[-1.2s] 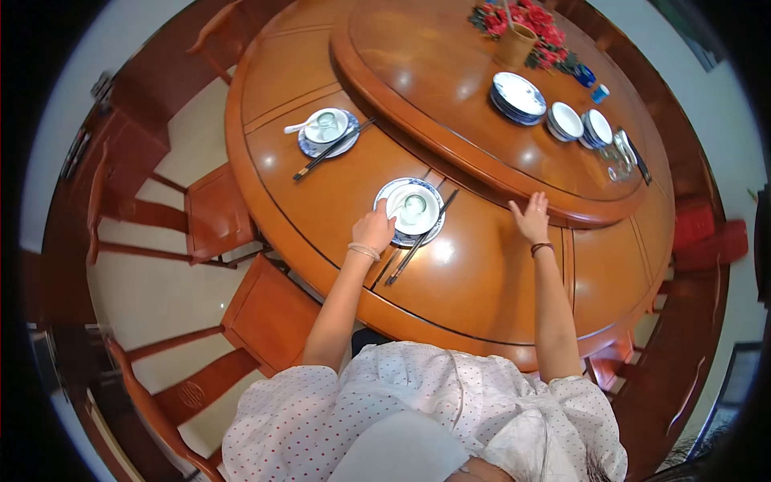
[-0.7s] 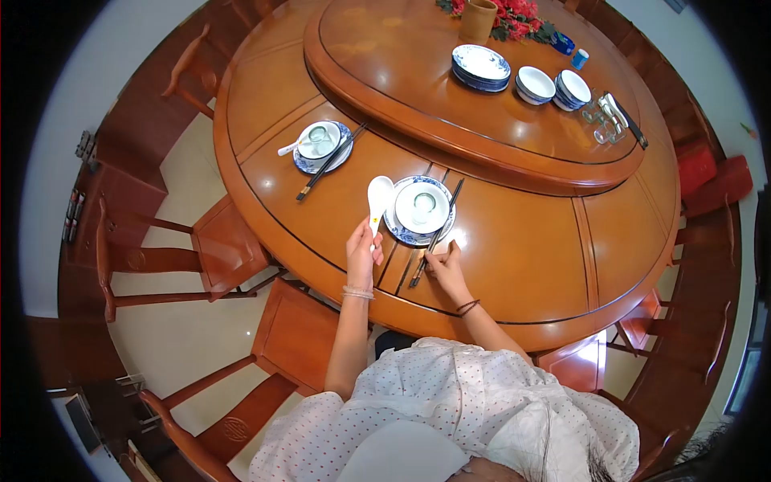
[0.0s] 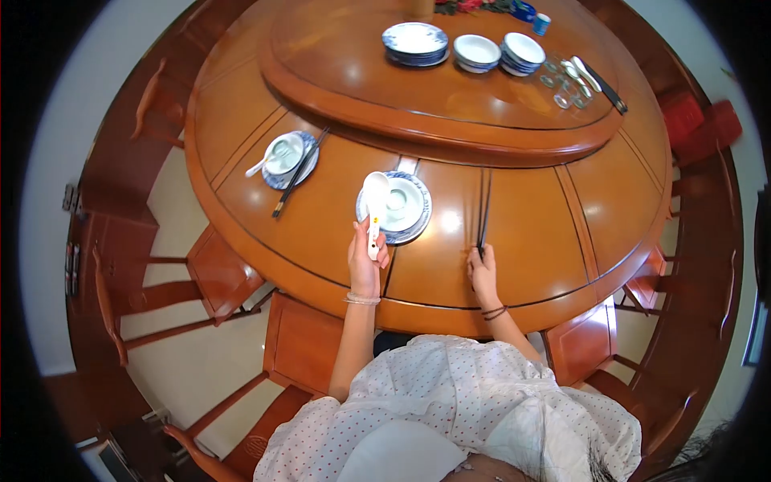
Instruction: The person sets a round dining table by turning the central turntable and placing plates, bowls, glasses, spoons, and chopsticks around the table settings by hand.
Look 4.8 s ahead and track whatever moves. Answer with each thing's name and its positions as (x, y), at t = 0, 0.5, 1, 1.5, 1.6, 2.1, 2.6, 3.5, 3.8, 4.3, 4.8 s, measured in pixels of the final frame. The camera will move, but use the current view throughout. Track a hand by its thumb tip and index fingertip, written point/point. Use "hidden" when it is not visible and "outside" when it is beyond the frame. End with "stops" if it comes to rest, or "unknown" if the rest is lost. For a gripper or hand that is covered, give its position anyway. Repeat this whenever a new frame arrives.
white ceramic spoon: (375, 207) (552, 132) (531, 132) (484, 111) (500, 105) (569, 91) (536, 71) (514, 78) stops
pair of black chopsticks: (484, 217) (584, 228) (618, 158) (615, 140) (619, 136) (604, 102) (581, 96) (571, 109) stops
round wooden turntable: (440, 58) (500, 42) (520, 48) (519, 53) (527, 54) (447, 57) stops
left hand: (355, 225)/(378, 215) (549, 143)/(544, 144) (535, 140)/(530, 134) (495, 123)/(491, 125) (517, 120)/(512, 126) (577, 106)/(566, 109) (546, 81)/(533, 83) (527, 86)/(511, 88) (541, 123)/(530, 107) (412, 234)/(408, 244) (387, 208)/(382, 205)
right hand: (473, 248)/(471, 246) (575, 260)/(564, 255) (616, 191)/(611, 188) (619, 171)/(618, 166) (623, 160)/(622, 155) (611, 125)/(612, 121) (589, 116)/(591, 115) (580, 119)/(580, 115) (581, 117)/(581, 115) (578, 132)/(579, 130) (404, 199)/(392, 185)

